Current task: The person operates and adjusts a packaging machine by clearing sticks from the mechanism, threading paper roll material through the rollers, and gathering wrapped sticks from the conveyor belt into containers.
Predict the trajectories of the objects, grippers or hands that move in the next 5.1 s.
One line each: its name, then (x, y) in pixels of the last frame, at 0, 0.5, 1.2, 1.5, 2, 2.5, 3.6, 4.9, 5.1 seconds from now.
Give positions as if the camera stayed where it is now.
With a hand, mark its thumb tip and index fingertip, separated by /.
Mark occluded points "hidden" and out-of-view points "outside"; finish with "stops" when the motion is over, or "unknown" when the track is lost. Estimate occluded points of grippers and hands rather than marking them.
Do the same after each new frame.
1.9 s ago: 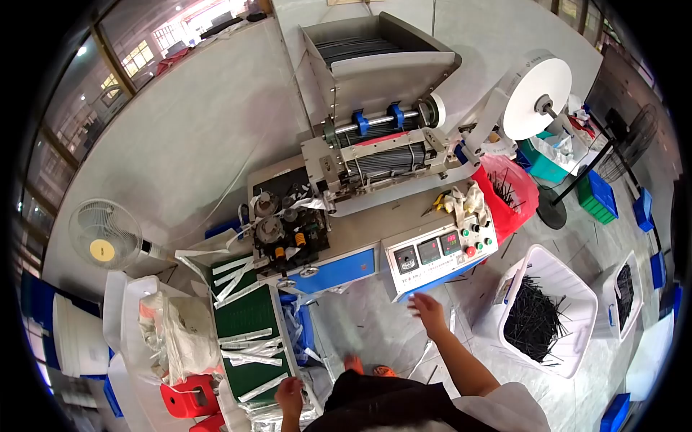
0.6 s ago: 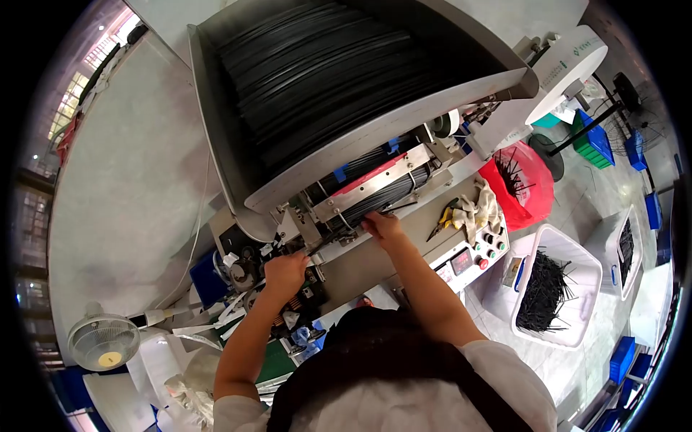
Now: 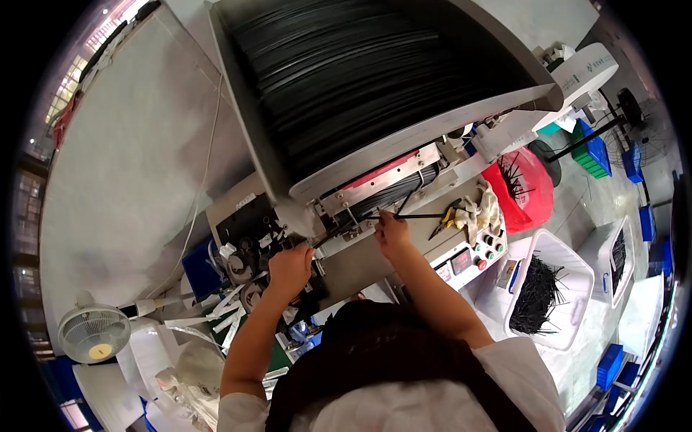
black stick: (409, 216) (415, 219) (401, 237) (393, 236) (380, 234) hidden hidden (368, 256) (354, 250)
black stick: (407, 201) (422, 219) hidden hidden hidden hidden hidden (371, 261) (357, 256)
right hand: (383, 210)/(381, 215) (406, 234)/(400, 232) (408, 253)/(408, 243) (425, 221)/(420, 214) (408, 237)/(399, 232) (387, 229)/(379, 224) (399, 209)/(399, 210) (397, 261)/(385, 236) (376, 261)/(369, 234)

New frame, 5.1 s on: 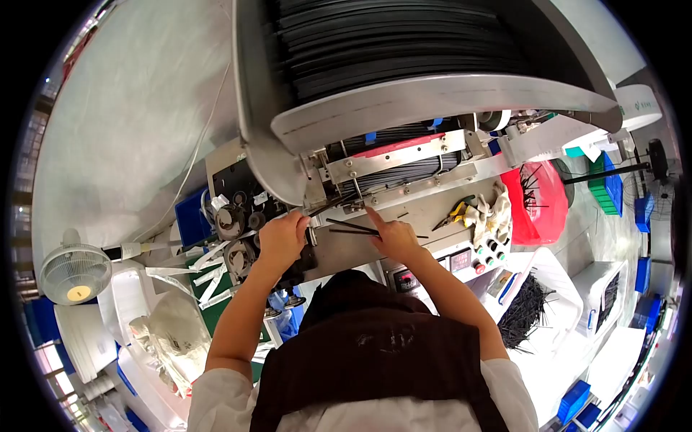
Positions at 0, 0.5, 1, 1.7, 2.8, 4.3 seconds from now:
black stick: (354, 226) (427, 207) hidden hidden (396, 196) hidden
black stick: (356, 232) (438, 203) hidden hidden (444, 193) hidden
white paper strip: (311, 222) hidden hidden hidden (311, 223) (325, 215)
right hand: (375, 242)/(373, 211) (421, 223)/(424, 218) (440, 189)/(434, 190) (406, 189)/(404, 192) (420, 196)/(417, 201) (333, 225)/(335, 206)

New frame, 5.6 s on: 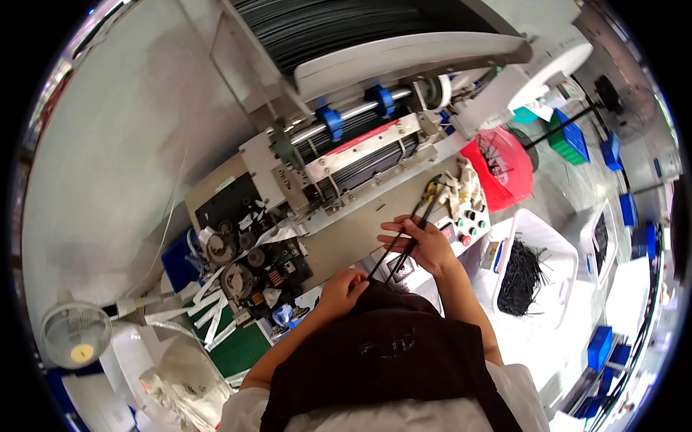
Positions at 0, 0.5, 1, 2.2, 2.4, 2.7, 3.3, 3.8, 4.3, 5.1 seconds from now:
black stick: (394, 242) (425, 251) (423, 219) (410, 208) (401, 209) (374, 213) (381, 207) (418, 205) (410, 214) (487, 183)
black stick: (414, 238) (432, 252) (506, 211) (426, 162) (426, 163) (439, 164) (447, 154) (440, 150) (485, 157) (516, 182)
black stick: hidden hidden hidden hidden hidden hidden (424, 148) (413, 151) (451, 149) (490, 183)
left hand: (363, 279)/(361, 278) (414, 295)/(420, 300) (417, 260)/(422, 267) (420, 247)/(423, 253) (408, 246)/(411, 252) (385, 250)/(389, 255) (387, 242)/(390, 248) (414, 244)/(412, 250) (416, 250)/(416, 257) (483, 215)/(488, 219)
right hand: (410, 220)/(399, 222) (416, 260)/(403, 255) (508, 197)/(503, 193) (414, 153)/(415, 156) (415, 155)/(422, 160) (423, 158)/(436, 160) (435, 141)/(438, 147) (427, 148)/(430, 147) (482, 144)/(482, 146) (522, 161)/(508, 160)

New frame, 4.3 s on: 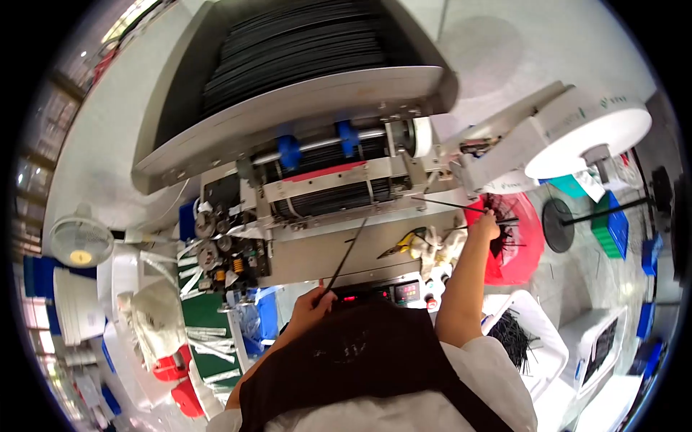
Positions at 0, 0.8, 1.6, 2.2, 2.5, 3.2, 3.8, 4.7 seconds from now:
black stick: (344, 260) (432, 260) (411, 245) outside hidden hidden hidden hidden
black stick: (487, 224) (484, 270) (414, 245) outside hidden hidden hidden hidden
black stick: (451, 204) (437, 262) (412, 247) outside hidden hidden hidden hidden
large white paper roll: (589, 138) (589, 138) (589, 138) (589, 138) (589, 138) (582, 145) (569, 143) (571, 138)
left hand: (332, 296)/(333, 301) (405, 294)/(415, 299) (392, 281)/(405, 282) (281, 289)/(286, 284) (266, 280)/(270, 276) (308, 295)/(308, 294) (320, 301)/(319, 299) (321, 301)/(320, 298)
right hand: (488, 208)/(488, 210) (501, 246)/(488, 240) (412, 249)/(407, 240) (185, 6)/(197, 0) (247, 92)/(252, 81) (603, 95)/(621, 84) (567, 110)/(581, 86) (588, 85)/(606, 72)

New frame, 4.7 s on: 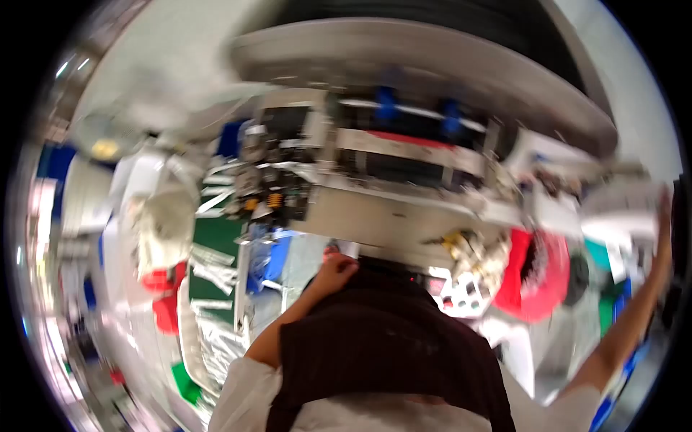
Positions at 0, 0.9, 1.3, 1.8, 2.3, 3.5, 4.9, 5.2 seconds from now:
left hand: (356, 268)/(355, 264) (336, 285)/(336, 282) (290, 271)/(293, 271) (211, 226)/(215, 225) (194, 168)/(209, 177) (168, 176)/(172, 173) (179, 160)/(183, 157) (223, 133)/(224, 134)

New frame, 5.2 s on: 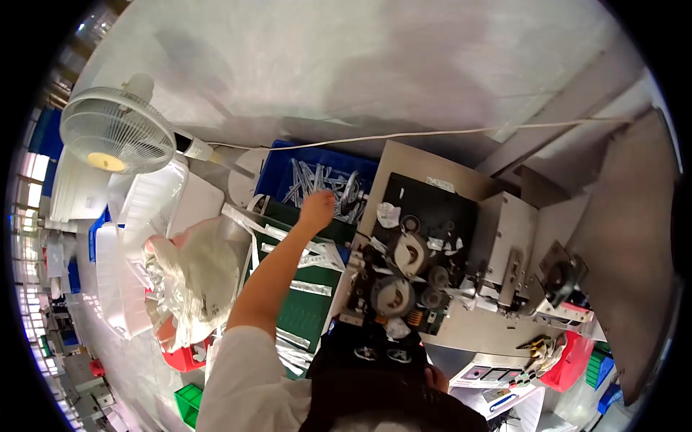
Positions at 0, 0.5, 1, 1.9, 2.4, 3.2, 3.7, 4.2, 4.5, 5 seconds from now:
small bunch of black sticks: hidden hidden hidden hidden hidden (568, 319) (581, 360) hidden (659, 334) hidden
left hand: (335, 197)/(331, 195) (360, 174)/(354, 176) (358, 172)/(349, 172) unknown
right hand: (430, 370)/(432, 365) (421, 351)/(420, 353) (414, 357)/(414, 357) unknown

